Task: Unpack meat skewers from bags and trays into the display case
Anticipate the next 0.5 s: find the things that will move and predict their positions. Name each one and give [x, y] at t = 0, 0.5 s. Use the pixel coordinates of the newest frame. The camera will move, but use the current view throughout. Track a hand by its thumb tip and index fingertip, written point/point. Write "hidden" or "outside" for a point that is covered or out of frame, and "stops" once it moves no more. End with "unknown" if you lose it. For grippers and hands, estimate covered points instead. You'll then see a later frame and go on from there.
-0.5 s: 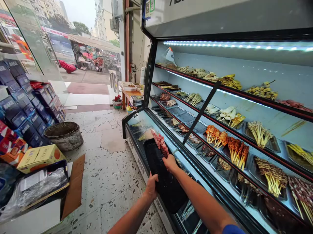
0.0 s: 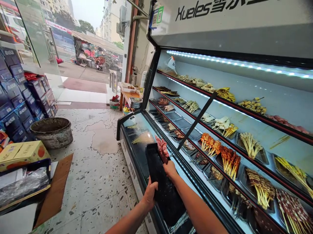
bunch of raw pink meat skewers: [162, 149] [167, 143]
left hand: [158, 189]/[156, 180] [154, 183]/[154, 176]
right hand: [163, 164]/[162, 165] [170, 160]/[171, 163]

